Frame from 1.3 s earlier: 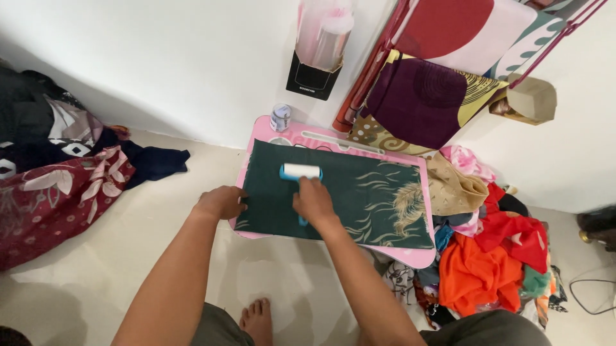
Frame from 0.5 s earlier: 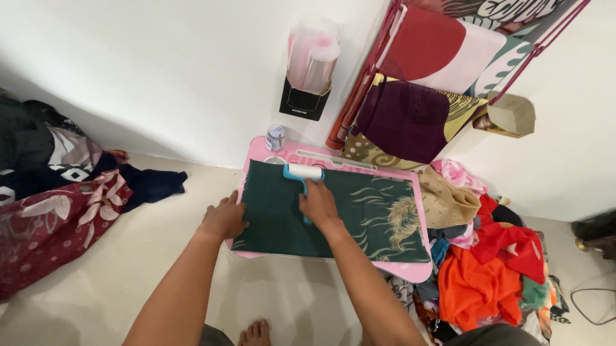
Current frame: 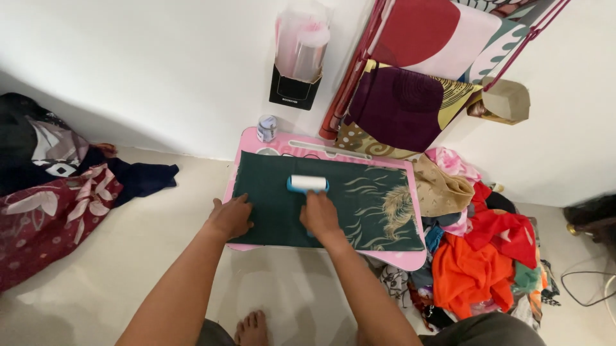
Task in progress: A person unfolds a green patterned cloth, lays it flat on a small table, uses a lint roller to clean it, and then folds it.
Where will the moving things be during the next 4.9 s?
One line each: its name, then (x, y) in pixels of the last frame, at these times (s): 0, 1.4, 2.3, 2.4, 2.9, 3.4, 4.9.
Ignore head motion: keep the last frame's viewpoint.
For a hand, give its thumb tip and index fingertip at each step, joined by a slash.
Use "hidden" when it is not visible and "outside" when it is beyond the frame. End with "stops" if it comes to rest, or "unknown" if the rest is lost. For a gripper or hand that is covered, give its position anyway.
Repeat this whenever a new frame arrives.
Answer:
blue lint roller: (308, 189) (338, 245) (368, 226) (365, 200) (377, 233) (385, 177) (366, 195)
left hand: (250, 225)/(250, 211) (252, 219)/(248, 211) (248, 216)/(244, 206) (247, 217)/(244, 206) (244, 215)/(240, 204) stops
right hand: (305, 210)/(310, 200) (340, 265)/(341, 249) (372, 242)/(371, 230) (367, 217)/(367, 205) (383, 250)/(382, 236) (390, 193)/(389, 182) (388, 194)/(374, 186)

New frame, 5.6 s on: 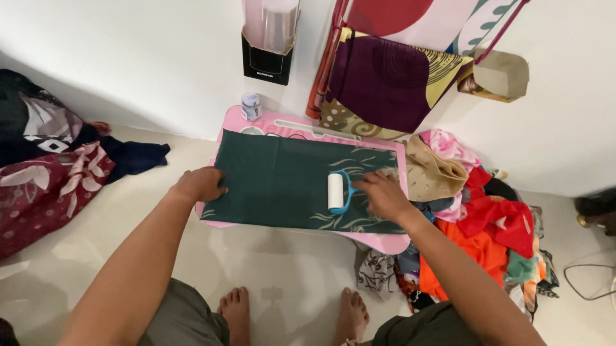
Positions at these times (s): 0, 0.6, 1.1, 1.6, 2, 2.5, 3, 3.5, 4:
blue lint roller: (344, 191) (350, 190) (394, 203) (289, 196) (238, 198) (393, 211) (408, 209) (520, 81) (509, 90)
left hand: (224, 192)/(222, 184) (215, 209)/(218, 185) (215, 211)/(218, 180) (212, 206)/(207, 176) (219, 195)/(215, 175) (220, 208)/(222, 179) (214, 209)/(217, 176) (215, 211)/(217, 177) (225, 205)/(215, 179)
right hand: (374, 199)/(358, 188) (378, 200)/(362, 190) (419, 210)/(403, 201) (312, 200)/(299, 193) (263, 201)/(252, 194) (418, 213)/(403, 209) (443, 217)/(429, 205) (531, 111)/(545, 94) (513, 111)/(526, 98)

